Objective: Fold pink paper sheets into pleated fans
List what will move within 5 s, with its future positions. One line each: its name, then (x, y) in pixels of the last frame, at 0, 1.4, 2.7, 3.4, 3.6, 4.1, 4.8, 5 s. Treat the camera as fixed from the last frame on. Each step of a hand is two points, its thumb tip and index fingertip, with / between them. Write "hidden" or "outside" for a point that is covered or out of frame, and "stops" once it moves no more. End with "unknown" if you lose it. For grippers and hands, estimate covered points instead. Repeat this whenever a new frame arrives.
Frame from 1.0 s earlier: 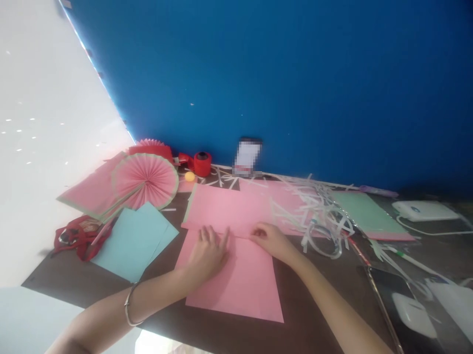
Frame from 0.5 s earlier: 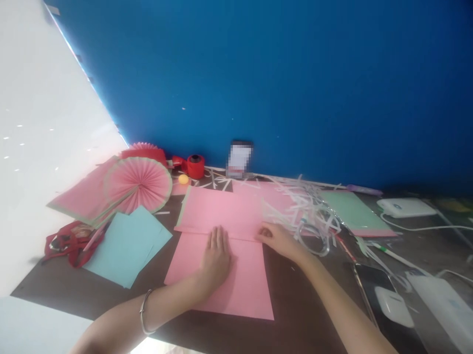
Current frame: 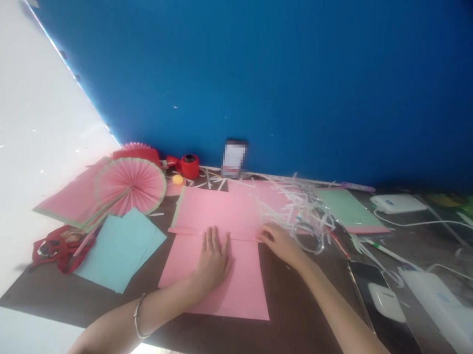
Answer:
pink pleated paper sheet with green edges: (217, 214) (223, 214) (222, 243) (221, 236) stops
left hand: (230, 256)/(230, 233) (184, 226)/(192, 225) (189, 208)/(198, 209) (188, 215)/(194, 216) (185, 217)/(195, 215) (198, 217)/(204, 213) (192, 208)/(188, 206) (193, 206)/(189, 205)
right hand: (258, 234)/(263, 239) (251, 237)/(248, 236) (258, 222)/(252, 223) (248, 228)/(233, 212) (241, 225)/(226, 213) (231, 223)/(222, 219) (233, 222)/(223, 215) (235, 221)/(226, 213)

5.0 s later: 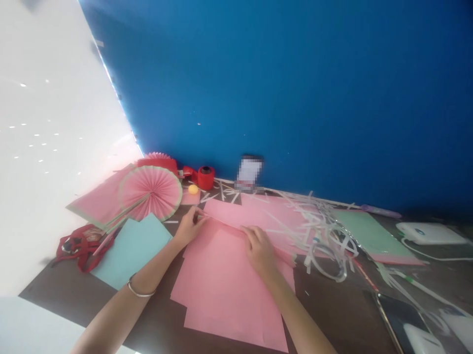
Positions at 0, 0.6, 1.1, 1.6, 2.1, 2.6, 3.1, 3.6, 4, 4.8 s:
pink pleated paper sheet with green edges: (233, 250) (233, 252) (233, 253) (228, 261) (225, 260) (223, 251) (224, 253) (239, 224) (240, 219) (243, 227)
left hand: (207, 217)/(202, 216) (208, 219)/(206, 217) (209, 219)/(208, 216) (217, 232)/(215, 235) (209, 225)/(206, 227) (203, 220)/(196, 222) (208, 223)/(205, 224) (191, 212)/(196, 210) (206, 225)/(210, 227) (212, 234)/(206, 233)
right hand: (250, 236)/(240, 227) (243, 234)/(239, 233) (242, 234)/(237, 239) (233, 240)/(233, 244) (243, 237)/(244, 243) (255, 231)/(254, 236) (259, 232)/(258, 234) (284, 230)/(276, 226) (268, 240)/(264, 233) (244, 248)/(247, 251)

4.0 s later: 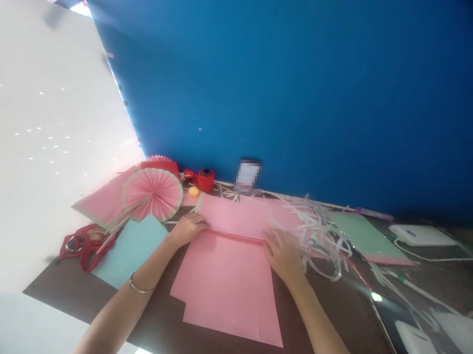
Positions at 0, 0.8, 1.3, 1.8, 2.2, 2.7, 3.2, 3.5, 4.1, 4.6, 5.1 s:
left hand: (205, 225)/(209, 228) (212, 234)/(205, 233) (207, 224)/(198, 226) (206, 226)/(201, 224) (213, 234)/(218, 237) (213, 233)/(217, 238) (211, 234)/(217, 237) (210, 239)/(213, 242) (229, 258)/(235, 245) (230, 259)/(235, 243) (232, 258)/(236, 240)
right hand: (265, 240)/(261, 233) (242, 248)/(245, 251) (246, 237)/(251, 248) (243, 236)/(257, 251) (247, 239)/(249, 238) (252, 246)/(244, 247) (251, 248)/(242, 247) (255, 249)/(241, 247) (262, 251)/(247, 246) (262, 249)/(249, 245) (252, 253)/(244, 239)

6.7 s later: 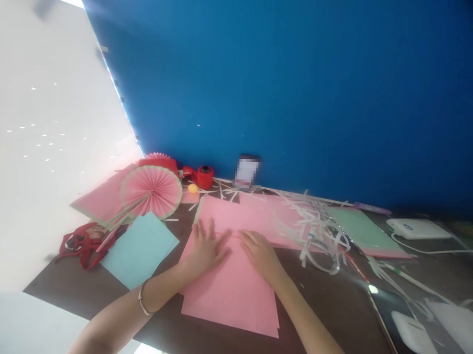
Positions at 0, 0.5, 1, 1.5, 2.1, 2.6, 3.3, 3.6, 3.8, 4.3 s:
pink pleated paper sheet with green edges: (238, 220) (241, 219) (239, 218) (240, 240) (233, 241) (232, 246) (233, 256) (236, 245) (238, 245) (239, 251)
left hand: (228, 249)/(229, 229) (207, 230)/(218, 229) (211, 223)/(211, 223) (206, 209)/(205, 211) (201, 213)/(203, 216) unknown
right hand: (247, 244)/(239, 235) (251, 238)/(245, 236) (255, 234)/(255, 237) (266, 226)/(263, 229) (275, 234)/(264, 231) (273, 239)/(266, 238) (264, 241)/(269, 242) (272, 235)/(273, 239) (268, 235)/(269, 230) (254, 236)/(250, 240)

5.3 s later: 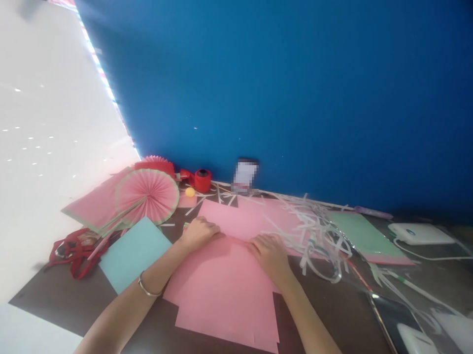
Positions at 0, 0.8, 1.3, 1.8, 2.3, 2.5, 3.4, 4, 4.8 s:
pink pleated paper sheet with green edges: (233, 260) (232, 250) (241, 226) stops
left hand: (221, 232)/(213, 235) (206, 222)/(197, 226) (198, 212)/(202, 210) (207, 226)/(213, 226) (214, 231)/(213, 233) (213, 229)/(210, 230) (213, 229)/(207, 229) (213, 230)/(214, 226) (216, 235)/(221, 235)
right hand: (251, 241)/(253, 249) (276, 239)/(275, 241) (289, 239)/(285, 235) (256, 240)/(252, 233) (247, 245)/(246, 246) (250, 242)/(251, 246) (252, 236)/(259, 240) (248, 250)/(234, 244) (253, 249)/(240, 243)

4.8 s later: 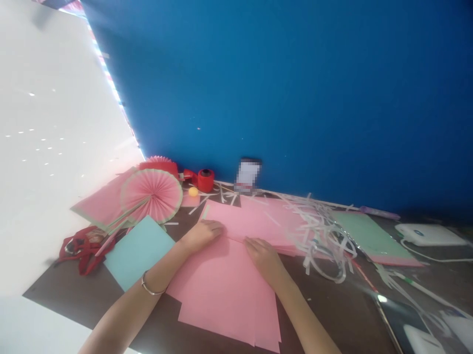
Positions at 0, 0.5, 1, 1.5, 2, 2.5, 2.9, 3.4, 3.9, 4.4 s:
left hand: (219, 234)/(224, 233) (219, 236)/(223, 238) (220, 234)/(226, 233) (217, 234)/(224, 233) (210, 222)/(208, 226) (203, 221)/(195, 226) (203, 221)/(195, 225) (202, 221)/(193, 224) (225, 245)/(234, 228) (225, 238)/(233, 228)
right hand: (256, 248)/(243, 242) (242, 253)/(242, 241) (264, 246)/(251, 238) (265, 242)/(254, 237) (269, 234)/(273, 239) (269, 233)/(276, 239) (271, 233)/(275, 238) (256, 249)/(239, 230) (252, 249)/(236, 235) (280, 252)/(277, 242)

